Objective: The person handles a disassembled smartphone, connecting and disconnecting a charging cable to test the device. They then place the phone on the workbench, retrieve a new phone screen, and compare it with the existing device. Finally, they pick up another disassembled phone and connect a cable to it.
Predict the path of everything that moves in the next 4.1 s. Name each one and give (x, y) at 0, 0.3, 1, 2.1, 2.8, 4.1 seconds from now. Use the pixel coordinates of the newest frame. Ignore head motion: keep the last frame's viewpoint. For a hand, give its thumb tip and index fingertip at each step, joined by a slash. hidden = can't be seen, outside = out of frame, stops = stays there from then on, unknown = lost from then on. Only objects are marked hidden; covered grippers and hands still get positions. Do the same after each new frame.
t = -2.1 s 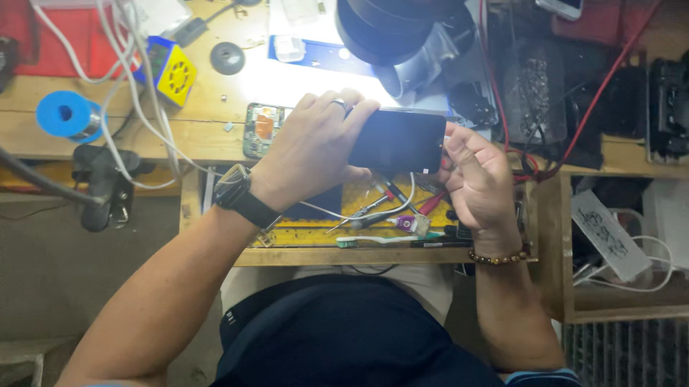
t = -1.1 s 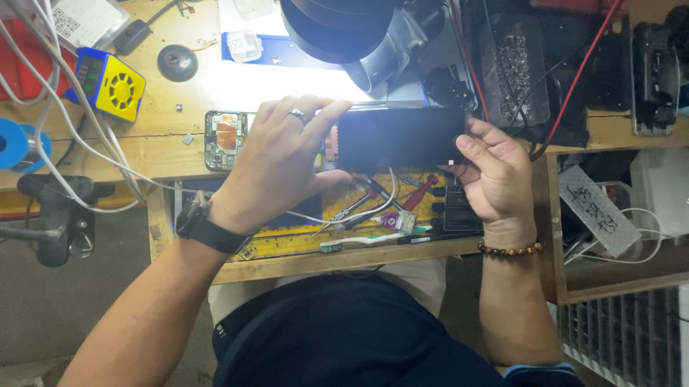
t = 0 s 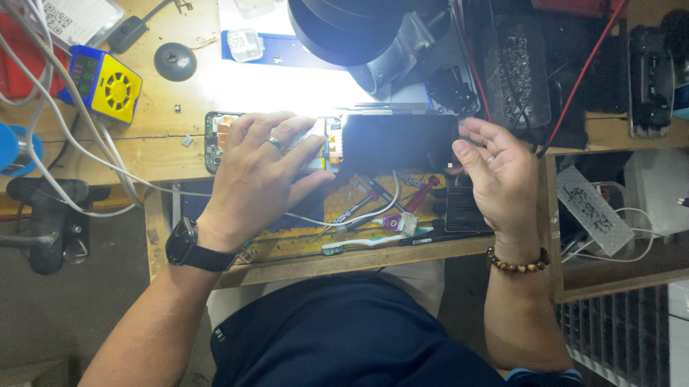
left hand: (328, 175)/(318, 140) (329, 176)/(318, 139) (334, 177)/(325, 137) (283, 245)/(273, 238) (275, 274)/(260, 274) (271, 292)/(257, 294)
right hand: (459, 143)/(465, 120) (459, 143)/(463, 123) (463, 147)/(467, 123) (424, 226)/(437, 221) (409, 254)/(421, 270) (414, 276)/(426, 290)

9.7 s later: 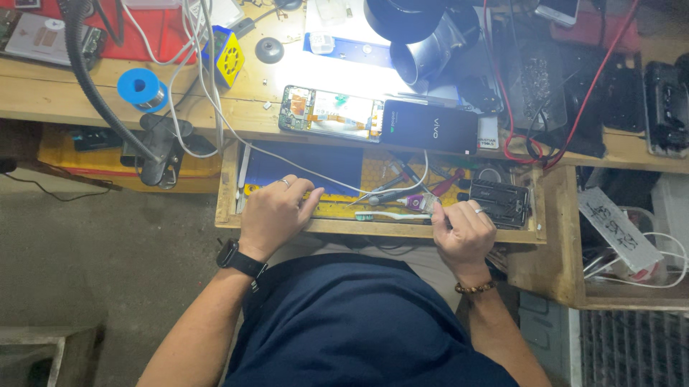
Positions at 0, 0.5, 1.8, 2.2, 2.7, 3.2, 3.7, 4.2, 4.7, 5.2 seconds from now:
left hand: (321, 191)/(308, 193) (321, 192)/(308, 193) (324, 190)/(312, 192) (325, 190)/(314, 192) (325, 191)/(313, 193) (322, 192)/(311, 194) (321, 193)/(308, 196) (321, 194)/(309, 196) (315, 197)/(301, 200) (311, 197)/(296, 200)

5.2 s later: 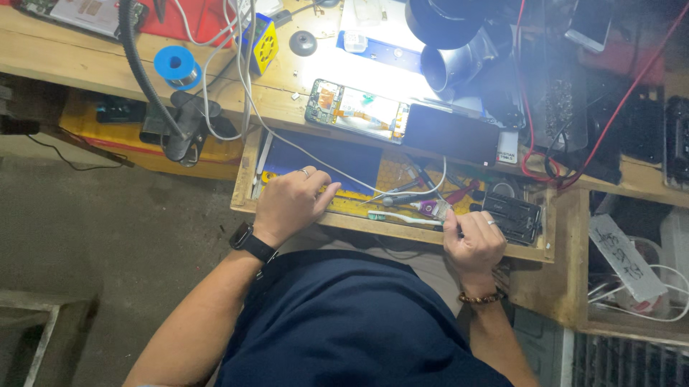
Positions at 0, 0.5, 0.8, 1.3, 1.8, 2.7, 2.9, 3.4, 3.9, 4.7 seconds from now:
disassembled phone with blue circuit board: (677, 142) (677, 142) (677, 142) (677, 142) outside outside (681, 144) (407, 195) (328, 174) (321, 169)
left hand: (338, 186)/(322, 188) (352, 183)/(340, 182) (360, 184)/(349, 185) (361, 211)/(360, 200) (363, 212)/(361, 193) (353, 213)/(348, 193) (337, 216)/(329, 196) (351, 226)/(348, 201) (332, 183)/(327, 165) (326, 168)/(321, 151)
right hand: (450, 209)/(457, 226) (459, 208)/(467, 223) (467, 205)/(475, 220) (646, 181)/(650, 178) outside (679, 138)/outside (653, 166)/outside (409, 225)/(437, 177) (337, 207)/(365, 154) (415, 146)/(441, 112)

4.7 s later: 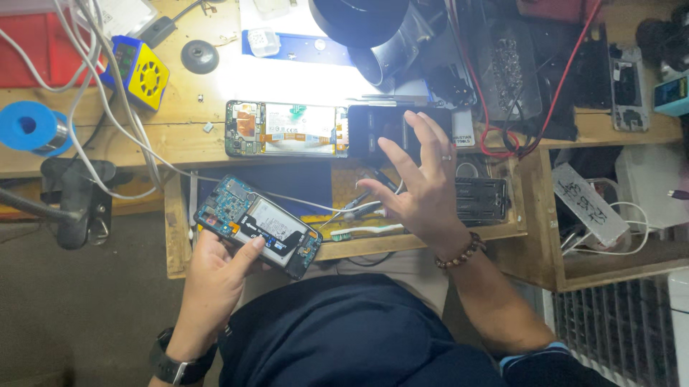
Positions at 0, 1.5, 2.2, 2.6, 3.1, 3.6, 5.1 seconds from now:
disassembled phone with blue circuit board: (258, 226) (261, 228) (255, 229) (257, 229) (229, 259) (228, 261) (196, 272)
left hand: (258, 239)/(248, 215) (260, 240)/(252, 220) (254, 241)/(246, 221) (256, 240)/(250, 221) (227, 264)/(226, 244) (216, 255)/(222, 241) unknown
right hand: (361, 187)/(382, 143) (351, 201)/(371, 146) (339, 194)/(373, 130) (331, 231)/(345, 191) (247, 314)/(251, 243) (233, 327)/(239, 259) (237, 322)/(232, 271)

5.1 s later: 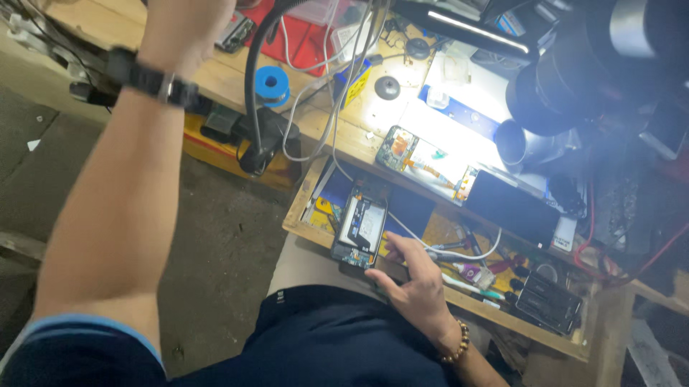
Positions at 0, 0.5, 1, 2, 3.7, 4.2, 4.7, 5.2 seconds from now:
disassembled phone with blue circuit board: (362, 223) (368, 184) (372, 176) (389, 165) (370, 189) stops
white charging cable: (304, 159) (304, 159) (304, 159) (304, 159) hidden (312, 163) (304, 194) (287, 206)
right hand: (369, 273)/(390, 234) (378, 251)/(392, 208) (383, 242)/(398, 203) (391, 231)/(407, 191) (374, 219)/(382, 180) (340, 162)/(340, 151) (318, 201)/(302, 172) (296, 240)/(289, 226)

